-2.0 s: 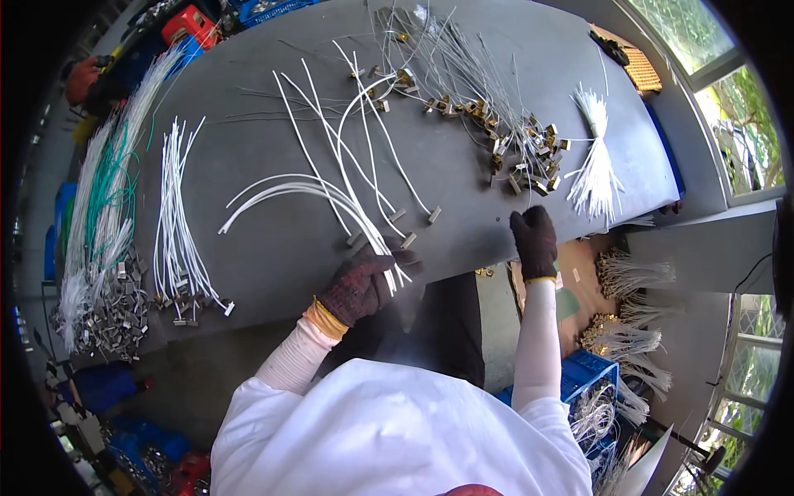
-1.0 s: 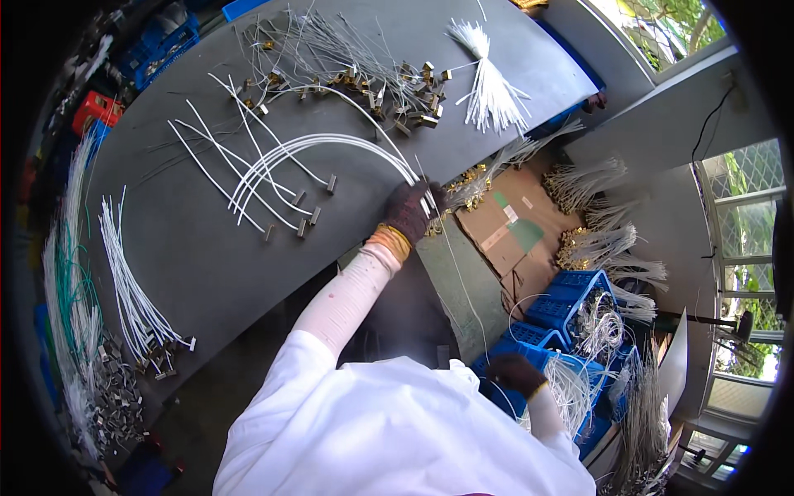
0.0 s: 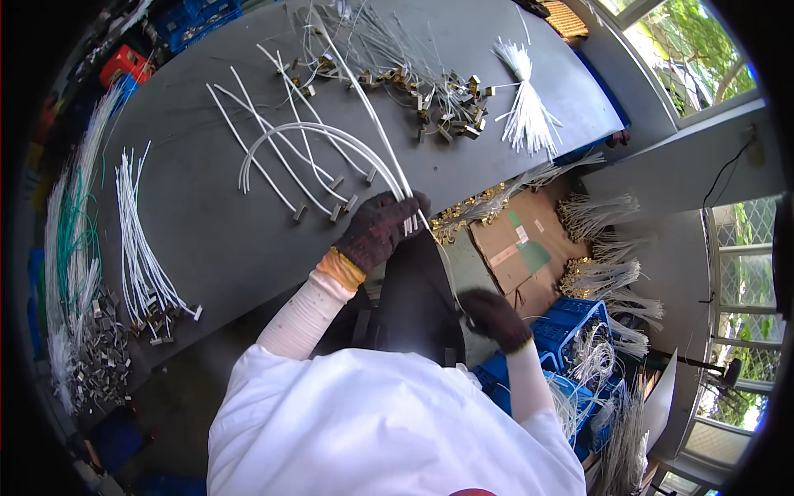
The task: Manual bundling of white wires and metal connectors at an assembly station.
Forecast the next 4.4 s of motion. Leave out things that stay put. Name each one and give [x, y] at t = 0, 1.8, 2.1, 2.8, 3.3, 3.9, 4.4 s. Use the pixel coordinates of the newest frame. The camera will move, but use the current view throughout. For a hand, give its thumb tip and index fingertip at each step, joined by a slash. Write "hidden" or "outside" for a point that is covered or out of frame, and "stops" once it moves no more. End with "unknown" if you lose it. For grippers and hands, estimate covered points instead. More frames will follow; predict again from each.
bunch of white tubes: [320, 128] [368, 136] [355, 115] [301, 105] [299, 110] [295, 110] [296, 98]
thin wire with metal connector: hidden [459, 230] [480, 282] [460, 258] [459, 258] [459, 258] [462, 251]
left hand: [407, 203]/[418, 197] [461, 210]/[466, 207] [453, 159]/[459, 162] [397, 120]/[404, 119] [395, 125]/[405, 124] [396, 123]/[402, 123] [403, 117]/[407, 118]
right hand: [466, 304]/[459, 301] [461, 291]/[465, 279] [495, 363]/[490, 360] [499, 373]/[495, 368] [504, 371]/[499, 364] [507, 372]/[504, 363] [513, 366]/[511, 359]

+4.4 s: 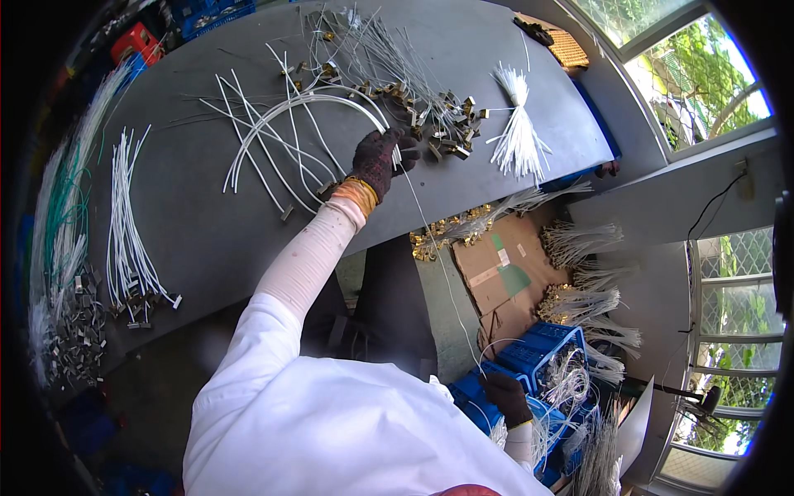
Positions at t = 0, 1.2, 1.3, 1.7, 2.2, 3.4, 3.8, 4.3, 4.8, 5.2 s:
bunch of white tubes: [298, 100] [195, 168] [182, 176] [266, 128] [344, 140] [328, 111] [316, 108] [322, 113] [248, 206] [194, 193]
thin wire with metal connector: [442, 267] [264, 128] [255, 143] hidden hidden hidden hidden hidden hidden hidden
thin wire with metal connector: hidden hidden hidden [431, 161] [423, 179] [442, 294] [442, 287] [436, 281] [249, 152] [263, 148]
left hand: [398, 131]/[401, 133] [303, 209]/[302, 198] [274, 198]/[276, 189] [355, 195]/[363, 196] [423, 221]/[424, 218] [408, 150]/[415, 150] [395, 142]/[404, 141] [398, 167]/[410, 167] [327, 232]/[335, 222] [286, 206]/[286, 194]
right hand: [485, 385]/[483, 378] [342, 219]/[344, 186] [380, 179]/[383, 154] [436, 175]/[439, 160] [430, 243]/[428, 231] [479, 393]/[473, 394] [481, 389]/[476, 388] [475, 370]/[469, 370] [361, 233]/[351, 230] [348, 180]/[354, 168]

